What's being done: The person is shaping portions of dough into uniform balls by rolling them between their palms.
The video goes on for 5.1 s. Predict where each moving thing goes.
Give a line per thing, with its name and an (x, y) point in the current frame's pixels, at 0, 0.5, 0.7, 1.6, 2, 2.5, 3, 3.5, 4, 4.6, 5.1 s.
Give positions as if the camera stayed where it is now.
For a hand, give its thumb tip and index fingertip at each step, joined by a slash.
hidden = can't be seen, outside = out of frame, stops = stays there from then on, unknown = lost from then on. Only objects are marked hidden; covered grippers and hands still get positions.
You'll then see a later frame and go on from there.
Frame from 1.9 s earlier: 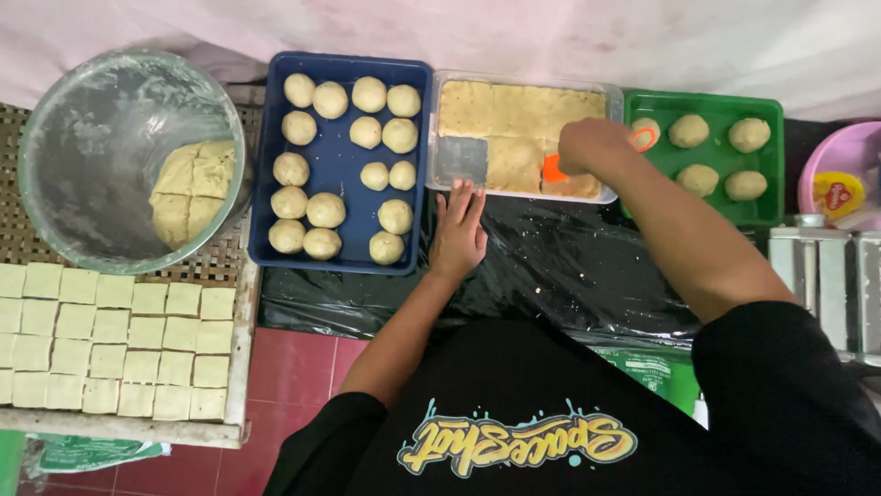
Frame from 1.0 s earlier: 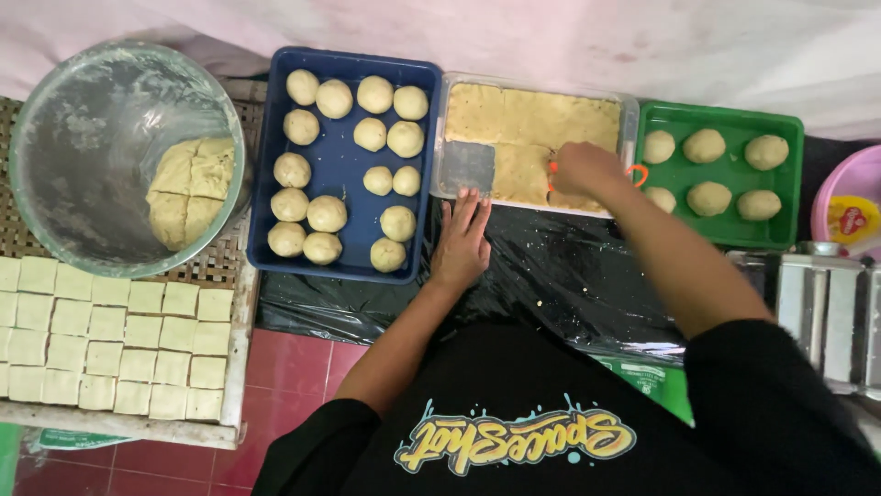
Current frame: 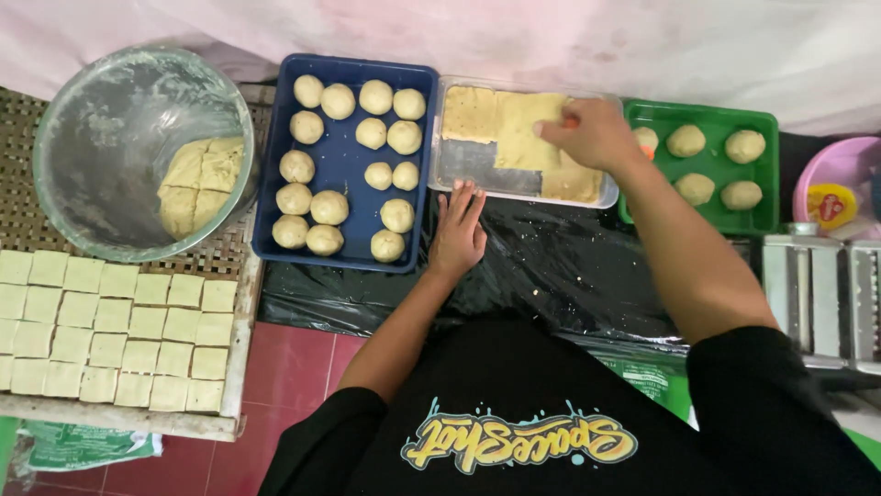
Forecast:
orange plastic spatula: (578, 127) (573, 257) (576, 251) (586, 226) (585, 206) stops
portion of pale yellow dough: (527, 134) (525, 253) (523, 284) (516, 303) (520, 298) (522, 296) (521, 299) (523, 299) (518, 297) (518, 295) (523, 303)
left hand: (476, 223)/(483, 191) (497, 247)/(498, 231) (508, 281)/(504, 267) (506, 312)/(488, 282) (506, 329)/(502, 300) (503, 316)/(507, 309) (507, 316)/(506, 307) (517, 313)/(512, 310) (492, 280)/(489, 257) (500, 277)/(497, 269) (515, 298)/(525, 281)
right hand: (541, 135)/(570, 141) (536, 256)/(559, 251) (539, 276)/(550, 291) (590, 220)/(587, 202) (518, 336)/(529, 313) (533, 329)/(528, 321) (527, 317)/(530, 313) (533, 334)/(521, 310) (542, 284)/(545, 266) (530, 282)/(537, 269) (531, 300)/(525, 301)

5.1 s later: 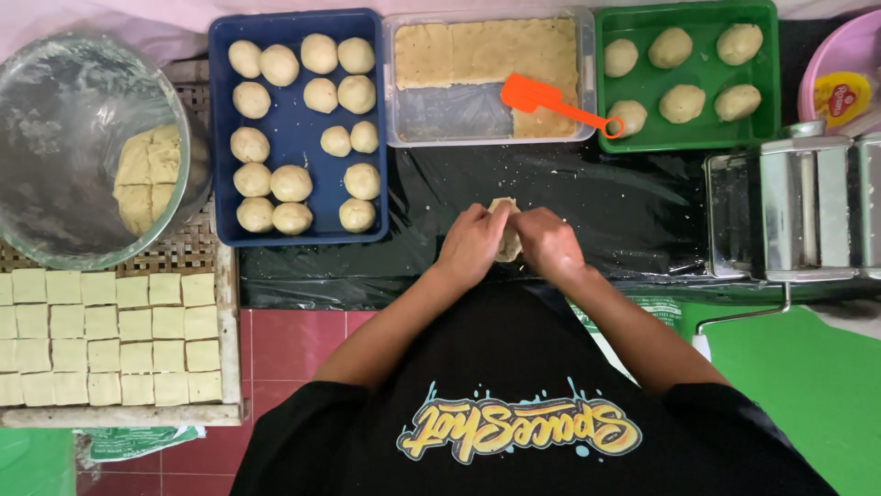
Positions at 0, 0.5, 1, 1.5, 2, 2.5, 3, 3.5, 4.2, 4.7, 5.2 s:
left hand: (501, 227)/(508, 206) (482, 229)/(486, 190) (498, 267)/(502, 224) (490, 250)/(492, 226) (499, 244)/(500, 239) (503, 245)/(500, 210) (500, 266)/(498, 219) (498, 264)/(489, 199) (506, 255)/(498, 202) (507, 246)/(499, 208) (502, 266)/(502, 207)
right hand: (520, 227)/(514, 229) (529, 223)/(516, 203) (519, 252)/(520, 219) (526, 248)/(528, 227) (511, 245)/(509, 237) (519, 229)/(516, 220) (511, 218)/(507, 211) (512, 193)/(509, 185) (505, 212)/(500, 204) (517, 219)/(501, 207) (516, 249)/(506, 237)

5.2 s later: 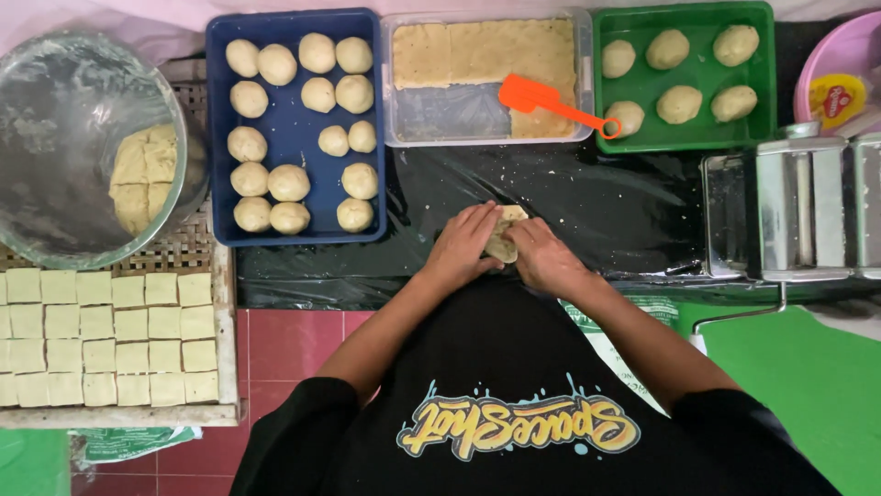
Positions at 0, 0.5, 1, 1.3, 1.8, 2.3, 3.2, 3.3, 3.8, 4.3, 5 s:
left hand: (502, 268)/(501, 208) (506, 264)/(502, 216) (502, 262)/(503, 214) (502, 261)/(502, 212) (504, 255)/(502, 213) (507, 238)/(505, 223) (487, 253)/(487, 236) (490, 259)/(485, 239) (490, 272)/(494, 230) (497, 259)/(497, 233) (496, 240)/(495, 232)
right hand: (515, 251)/(505, 239) (534, 227)/(524, 219) (532, 233)/(527, 233) (527, 228)/(522, 229) (512, 264)/(519, 202) (506, 239)/(512, 220) (503, 249)/(505, 247) (501, 248)/(504, 241) (505, 268)/(499, 240) (507, 258)/(503, 246) (501, 241)/(495, 237)

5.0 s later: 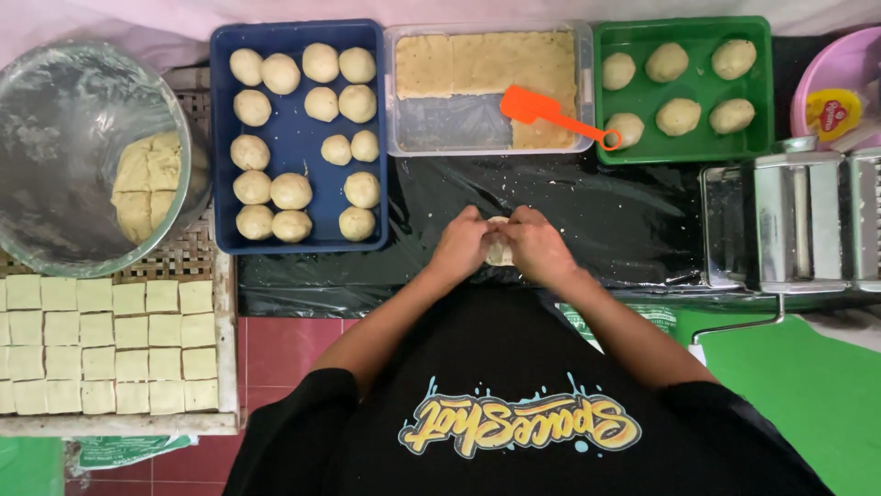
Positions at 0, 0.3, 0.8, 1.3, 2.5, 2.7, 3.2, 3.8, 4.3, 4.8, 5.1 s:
portion of pale yellow dough: (498, 241) (502, 242) (504, 241) (499, 236) (511, 267) (522, 263) (532, 275) (519, 272) (476, 246) (499, 233) (490, 267)
left hand: (500, 237)/(499, 229) (495, 276)/(494, 228) (494, 270)/(497, 231) (494, 259)/(495, 214) (523, 217)/(547, 224) (516, 217)/(542, 202) (535, 226)/(553, 202) (491, 210)/(517, 201) (460, 203)/(473, 185) (493, 196)/(510, 194) (498, 212)/(524, 192)
right hand: (504, 237)/(498, 234) (512, 268)/(518, 241) (513, 253)/(519, 231) (504, 256)/(511, 219) (533, 214)/(505, 223) (558, 227)/(533, 220) (566, 248)/(548, 246) (547, 240)/(511, 253) (503, 261)/(503, 220) (521, 206)/(505, 216) (500, 232)/(493, 225)

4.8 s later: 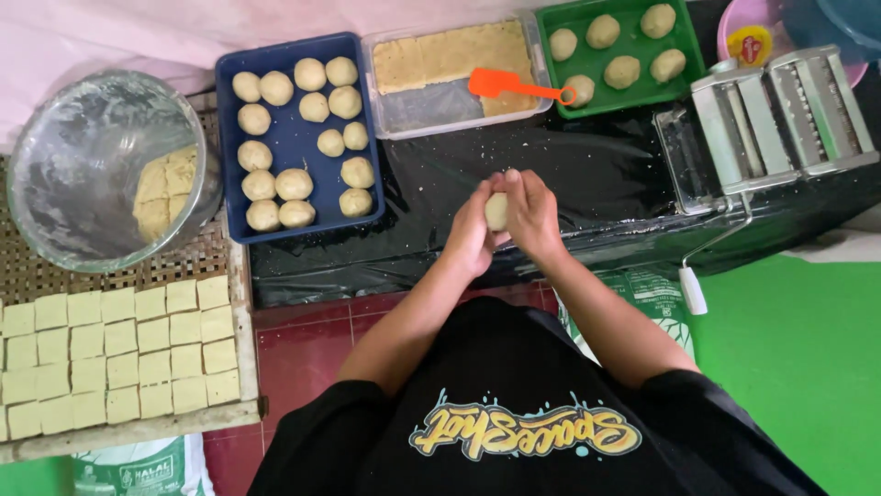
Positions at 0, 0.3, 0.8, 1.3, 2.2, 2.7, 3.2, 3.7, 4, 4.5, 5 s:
portion of pale yellow dough: (498, 211) (495, 233) (493, 211) (506, 211) (498, 208) (490, 201) (498, 201) (495, 191) (492, 198) (498, 195) (493, 204)
left hand: (489, 182)/(502, 183) (494, 181)/(513, 166) (488, 182)/(498, 154) (468, 166)/(485, 154) (470, 168)/(480, 164) (466, 169)/(486, 156) (484, 170)/(502, 158) (477, 164)/(494, 151) (488, 170)/(513, 156) (483, 161)/(490, 146) (483, 172)/(503, 163)
right hand: (512, 174)/(501, 190) (499, 198)/(492, 195) (500, 203)/(493, 181) (497, 196)/(501, 172) (502, 190)/(500, 178) (520, 182)/(511, 141) (512, 166)/(493, 172) (523, 184)/(506, 153) (500, 181)/(492, 174) (523, 169)/(511, 142) (499, 185)/(490, 176)

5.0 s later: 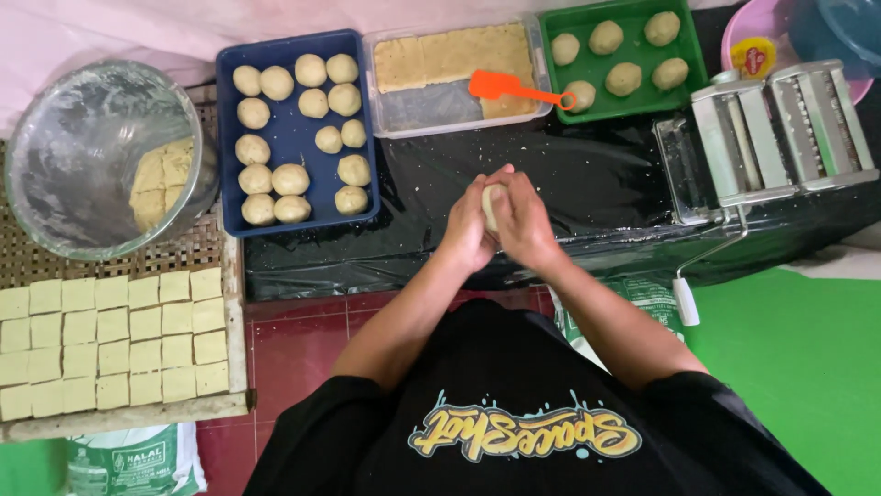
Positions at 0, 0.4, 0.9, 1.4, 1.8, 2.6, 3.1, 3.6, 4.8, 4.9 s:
portion of pale yellow dough: (491, 208) (495, 206) (488, 210) (487, 209) (484, 203) (493, 218) (492, 219) (502, 221) (496, 224) (504, 227)
left hand: (483, 176)/(504, 168) (478, 167)/(494, 155) (473, 178)/(499, 165) (470, 171)/(491, 162) (463, 179)/(484, 165) (478, 174)/(492, 164) (522, 234)/(509, 200) (512, 239)/(482, 185) (486, 225)/(483, 214) (484, 218)/(481, 217)
right hand: (498, 190)/(489, 180) (526, 183)/(507, 155) (492, 196)/(480, 184) (508, 191)/(499, 162) (478, 208)/(475, 184) (492, 255)/(481, 183) (496, 237)/(511, 221) (499, 243)/(503, 219) (503, 254)/(490, 197) (505, 254)/(492, 193)

